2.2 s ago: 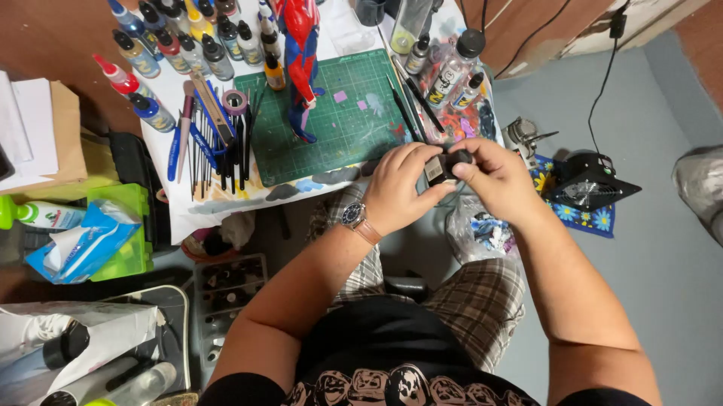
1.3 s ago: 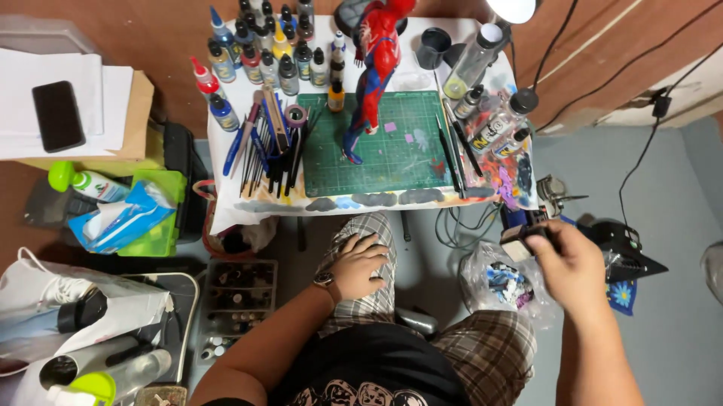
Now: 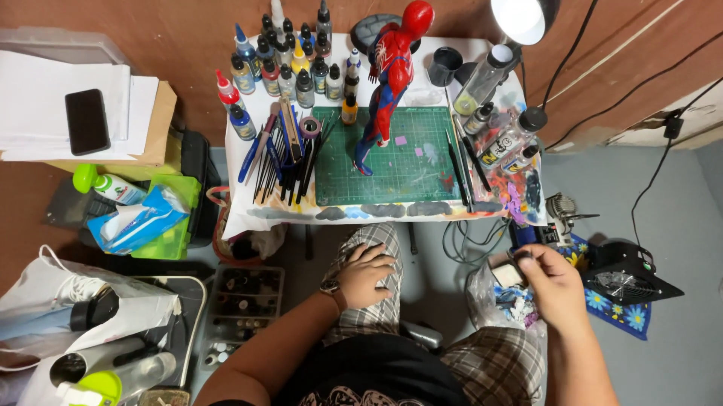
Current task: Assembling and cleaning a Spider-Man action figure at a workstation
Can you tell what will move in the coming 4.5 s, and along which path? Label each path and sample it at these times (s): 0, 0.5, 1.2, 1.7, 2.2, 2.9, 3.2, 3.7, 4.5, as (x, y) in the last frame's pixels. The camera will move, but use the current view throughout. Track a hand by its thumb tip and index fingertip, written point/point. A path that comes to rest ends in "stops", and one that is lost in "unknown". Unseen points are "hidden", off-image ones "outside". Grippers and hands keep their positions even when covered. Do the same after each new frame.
small square dark glass bottle: (506, 272) (498, 263) (490, 264) (482, 261) (475, 258) (443, 183) (437, 177) stops
black bottle cap with applicator brush: (522, 257) (516, 255) (511, 256) (500, 254) (494, 250) (446, 173) (441, 166) stops
left hand: (391, 295)/(393, 273) (391, 294)/(393, 275) (390, 295)/(394, 276) (389, 298)/(391, 274) (392, 296)/(393, 273) (441, 192)/(440, 162) (433, 184)/(435, 161) stops
right hand: (523, 259)/(520, 252) (513, 258)/(517, 250) (508, 258)/(514, 250) (495, 259)/(504, 245) (488, 253)/(496, 242) (442, 178)/(445, 159) (434, 165)/(454, 164) (443, 174)/(445, 163) (440, 174)/(443, 154)

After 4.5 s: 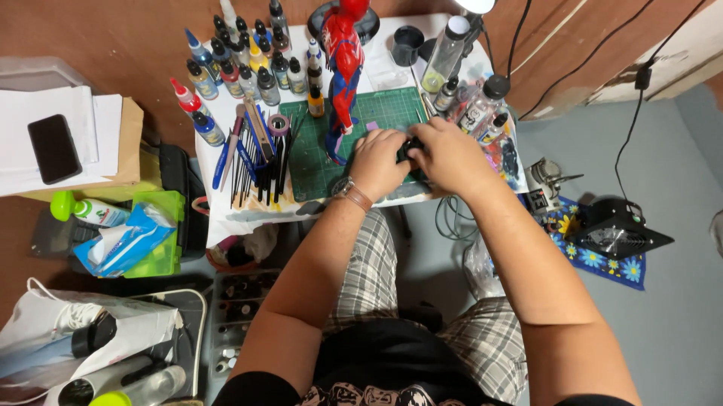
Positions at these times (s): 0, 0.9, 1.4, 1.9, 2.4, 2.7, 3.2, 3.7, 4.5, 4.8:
Spider-Man action figure: (343, 72) (343, 72) (343, 72) (343, 72) (346, 75) (347, 76) (356, 81) (433, 159) (455, 178) (457, 174)
black bottle cap with applicator brush: (412, 144) (413, 143) (438, 133) (442, 132) (444, 134) (448, 132) (465, 134) (534, 204) (508, 232) (510, 232)
left hand: (407, 162)/(407, 142) (406, 163)/(407, 143) (412, 174)/(400, 136) (336, 150)/(314, 126) (345, 138)/(338, 120) (350, 132)/(348, 130) (361, 152)/(365, 148) (425, 232)/(435, 230) (438, 247)/(441, 245) (442, 252)/(444, 249)
right hand: (413, 153)/(414, 133) (414, 153)/(415, 135) (429, 141)/(430, 123) (438, 136)/(440, 122) (446, 137)/(448, 121) (450, 139)/(452, 125) (473, 136)/(470, 128) (544, 215)/(543, 185) (504, 240)/(522, 223) (506, 240)/(527, 223)

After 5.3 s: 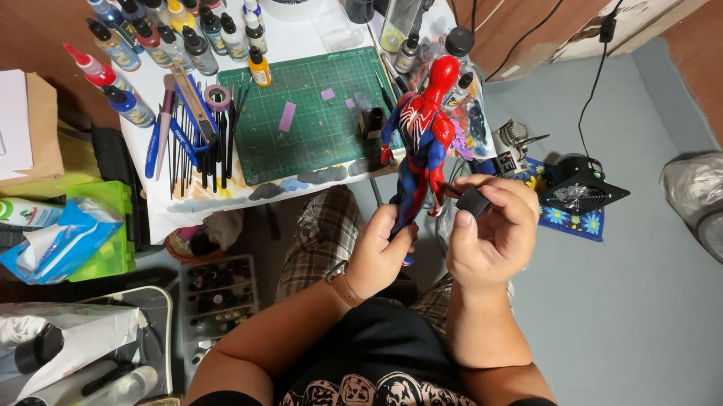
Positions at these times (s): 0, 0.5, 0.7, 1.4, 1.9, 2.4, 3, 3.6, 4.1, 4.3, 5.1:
black bottle cap with applicator brush: (472, 202) (470, 200) (471, 201) (468, 200) (470, 199) (484, 208) (474, 219) (464, 215) stops
right hand: (465, 209)/(488, 192) (462, 207)/(487, 191) (462, 207)/(487, 191) (458, 207)/(483, 191) (461, 206)/(484, 191) (480, 218)/(496, 198) (463, 226)/(486, 211) (454, 222)/(481, 207) (451, 218)/(476, 204) stops

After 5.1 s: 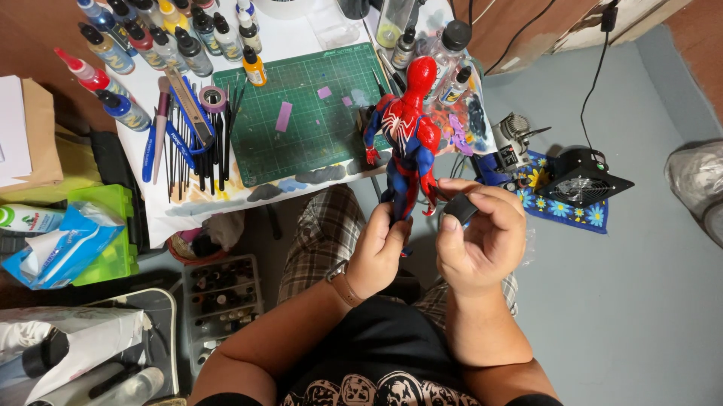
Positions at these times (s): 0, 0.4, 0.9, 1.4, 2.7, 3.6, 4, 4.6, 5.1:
Spider-Man action figure: (408, 148) (371, 134) (293, 121) (297, 109) (350, 134) (354, 138) stops
black bottle cap with applicator brush: (460, 209) (496, 162) (405, 106) (380, 110) (419, 183) (416, 190) stops
left hand: (400, 218)/(407, 221) (382, 211)/(393, 213) (335, 195)/(344, 185) (335, 188)/(346, 178) (376, 212)/(386, 202) (381, 216)/(386, 211) stops
right hand: (449, 216)/(474, 201) (493, 171)/(512, 157) (402, 113)/(402, 90) (373, 120)/(370, 98) (410, 195)/(432, 167) (406, 201)/(433, 174) stops

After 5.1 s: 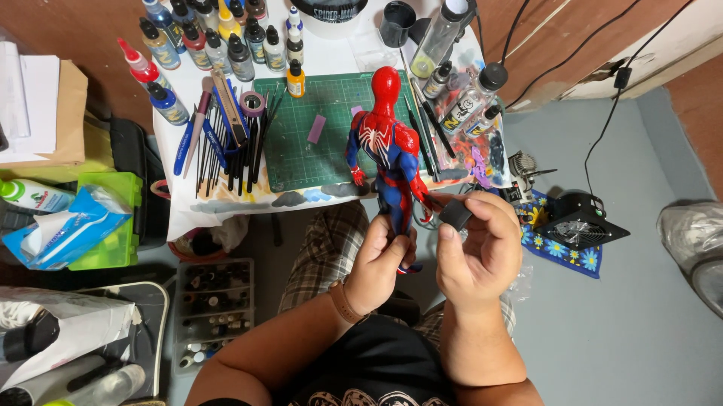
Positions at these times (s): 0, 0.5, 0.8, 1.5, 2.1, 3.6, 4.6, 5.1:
Spider-Man action figure: (389, 160) (390, 159) (389, 156) (391, 157) (390, 158) (391, 159) (330, 141) (339, 137)
black bottle cap with applicator brush: (454, 214) (461, 216) (464, 215) (460, 220) (458, 219) (458, 219) (438, 132) (413, 127)
left hand: (405, 237)/(410, 233) (406, 237)/(411, 232) (405, 236)/(412, 231) (407, 236)/(413, 231) (407, 237)/(413, 226) (407, 237)/(413, 228) (362, 222)/(382, 210) (356, 215)/(380, 208)
right hand: (445, 225)/(473, 203) (451, 225)/(478, 203) (457, 226)/(482, 206) (451, 229)/(477, 211) (450, 228)/(475, 210) (450, 228)/(474, 209) (435, 141)/(443, 120) (407, 136)/(407, 115)

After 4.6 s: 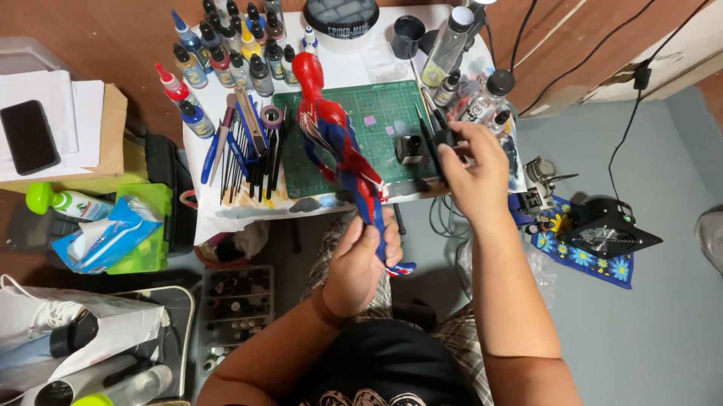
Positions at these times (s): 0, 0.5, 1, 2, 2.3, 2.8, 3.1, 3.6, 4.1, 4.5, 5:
Spider-Man action figure: (341, 150) (350, 146) (387, 161) (389, 176) (421, 199) (432, 209) stops
black bottle cap with applicator brush: (445, 139) (423, 135) (423, 141) (492, 140) (513, 199) (505, 229) (504, 232) (494, 228) (487, 233) stops
left hand: (372, 226)/(392, 214) (367, 219)/(390, 213) (368, 235)/(388, 240) (360, 245)/(373, 255) (377, 264)/(388, 277) (386, 274)/(398, 286) stops
right hand: (443, 148)/(449, 127) (417, 144)/(417, 124) (415, 149)/(414, 129) (487, 144)/(495, 125) (512, 218)/(519, 181) (505, 247)/(513, 212) (504, 249)/(511, 216) (491, 242)/(503, 213) (480, 246)/(496, 218) (477, 248)/(491, 221) (474, 247)/(488, 222)

